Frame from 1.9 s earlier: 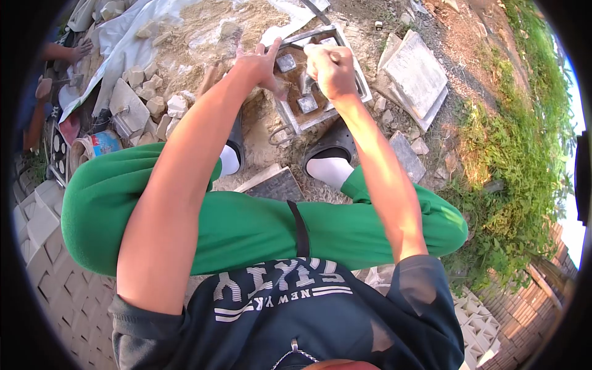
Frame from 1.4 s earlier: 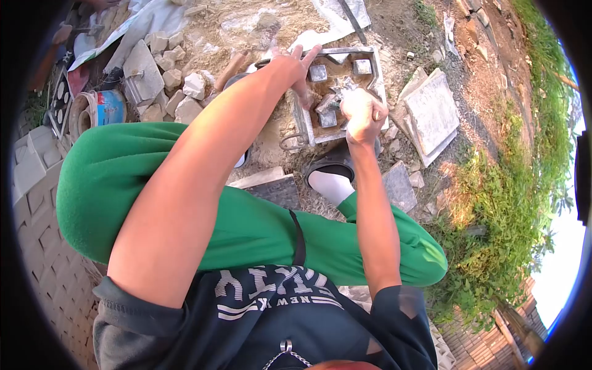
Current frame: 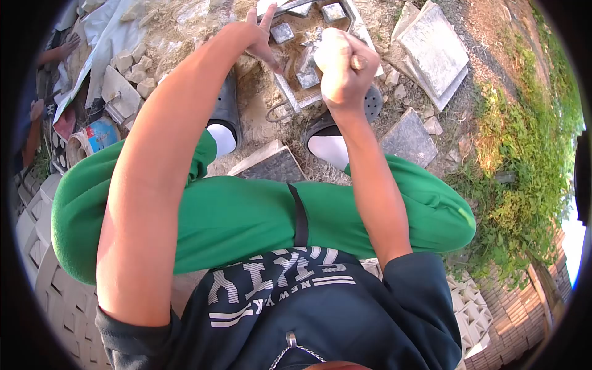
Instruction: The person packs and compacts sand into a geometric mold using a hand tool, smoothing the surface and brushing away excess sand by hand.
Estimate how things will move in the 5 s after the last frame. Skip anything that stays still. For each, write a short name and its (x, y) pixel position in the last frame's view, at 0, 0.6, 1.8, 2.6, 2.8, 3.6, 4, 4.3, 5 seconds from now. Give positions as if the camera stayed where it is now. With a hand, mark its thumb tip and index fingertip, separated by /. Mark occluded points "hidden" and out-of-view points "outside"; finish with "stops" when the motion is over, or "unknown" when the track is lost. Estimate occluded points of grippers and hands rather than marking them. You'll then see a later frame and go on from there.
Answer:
wooden-handled metal scraper: (319, 60) (327, 71) (286, 44) (290, 44) (282, 36) (296, 43) (302, 50) (308, 52) (306, 40)
right hand: (332, 32)/(323, 53) (351, 46)/(329, 67) (305, 15)/(309, 40) (285, 18)/(301, 41) (278, 19)/(297, 39) (294, 22)/(302, 43) (311, 32)/(314, 56) (326, 31)/(324, 56) (337, 7)/(326, 30)

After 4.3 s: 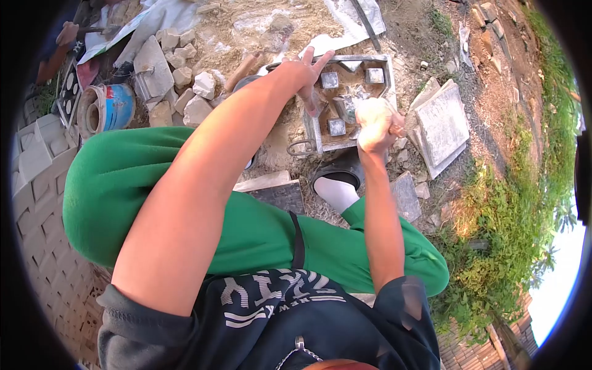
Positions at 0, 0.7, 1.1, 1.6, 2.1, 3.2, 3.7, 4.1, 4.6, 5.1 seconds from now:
wooden-handled metal scraper: (359, 113) (360, 101) (361, 94) (362, 72) (360, 65) (371, 69) (392, 80) (414, 99) (413, 117) (406, 108)
right hand: (379, 102)/(369, 120) (393, 83)/(378, 99) (377, 66)/(365, 82) (368, 45)/(365, 64) (362, 42)/(357, 62) (363, 47)/(373, 71) (389, 56)/(389, 78) (427, 78)/(417, 100) (436, 99)/(424, 115) (432, 96)/(421, 110)

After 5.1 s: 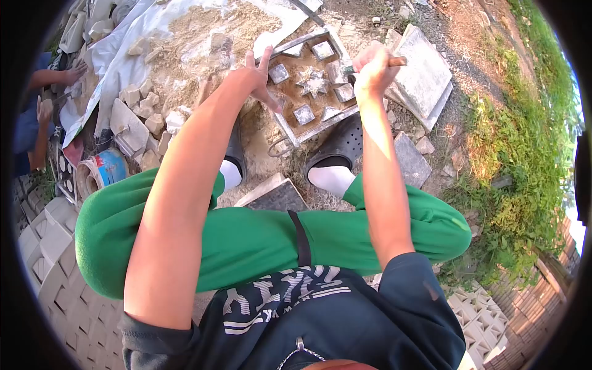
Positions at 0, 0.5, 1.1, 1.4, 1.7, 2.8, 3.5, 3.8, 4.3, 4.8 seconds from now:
wooden-handled metal scraper: (353, 69) (334, 56) (309, 39) (312, 36) (323, 41) (307, 47) (316, 31) (335, 20) (321, 33) (313, 60)
right hand: (375, 45)/(369, 65) (350, 27)/(356, 49) (318, 14)/(322, 35) (325, 8)/(327, 31) (347, 10)/(348, 33) (315, 18)/(317, 38) outside/(338, 16) outside/(361, 5) outside/(335, 27) (329, 36)/(327, 59)

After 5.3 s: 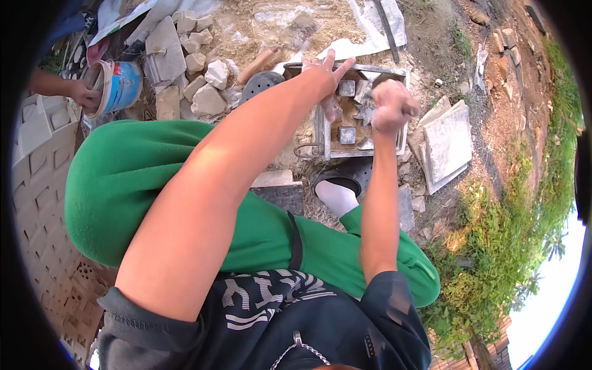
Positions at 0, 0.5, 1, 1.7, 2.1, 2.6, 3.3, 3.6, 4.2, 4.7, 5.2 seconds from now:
wooden-handled metal scraper: (376, 95) (377, 86) (376, 96) (362, 135) (353, 162) (340, 163) (345, 162) (392, 166) (396, 159) stops
right hand: (406, 88)/(397, 107) (389, 71)/(392, 91) (396, 77)/(393, 101) (369, 120)/(364, 134) (348, 162)/(353, 171) (323, 179)/(332, 184) (324, 172)/(329, 176) (423, 179)/(399, 177) (416, 160)/(399, 159) (413, 165)/(394, 167) (418, 168)/(402, 167)

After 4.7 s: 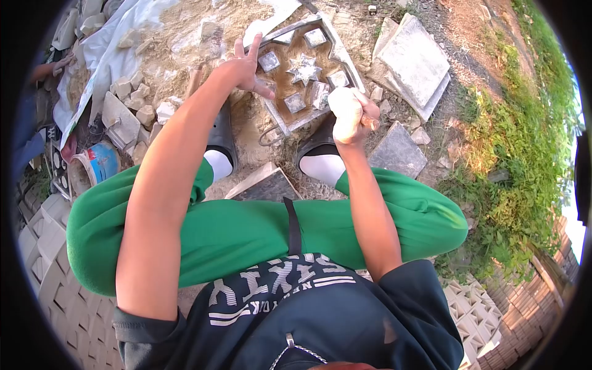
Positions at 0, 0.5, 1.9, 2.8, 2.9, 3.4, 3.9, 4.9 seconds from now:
wooden-handled metal scraper: (334, 101) (334, 98) (351, 85) (352, 83) (350, 83) (356, 84) (341, 92) (329, 89)
right hand: (353, 94)/(338, 107) (360, 94)/(344, 102) (361, 63)/(352, 81) (361, 60)/(353, 79) (362, 63)/(353, 82) (372, 56)/(369, 81) (359, 72)/(357, 93) (372, 60)/(367, 79)

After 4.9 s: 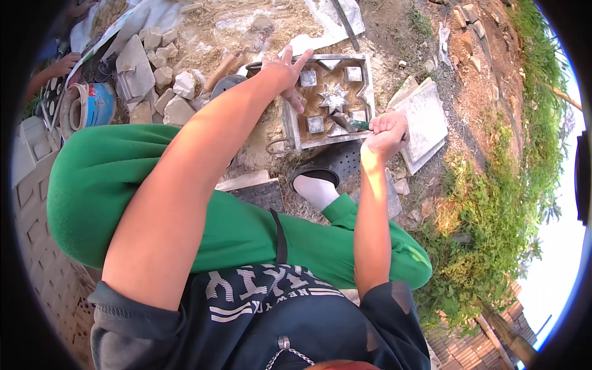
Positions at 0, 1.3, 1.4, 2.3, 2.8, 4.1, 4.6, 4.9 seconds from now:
wooden-handled metal scraper: (361, 126) (351, 128) (346, 126) (359, 128) (372, 135) (347, 120) (347, 125) (342, 124)
right hand: (404, 115)/(394, 129) (374, 129)/(373, 143) (363, 126)/(365, 140) (378, 127)/(377, 146) (402, 109)/(387, 124) (366, 121)/(356, 139) (362, 128)/(354, 140) (351, 125)/(350, 137)

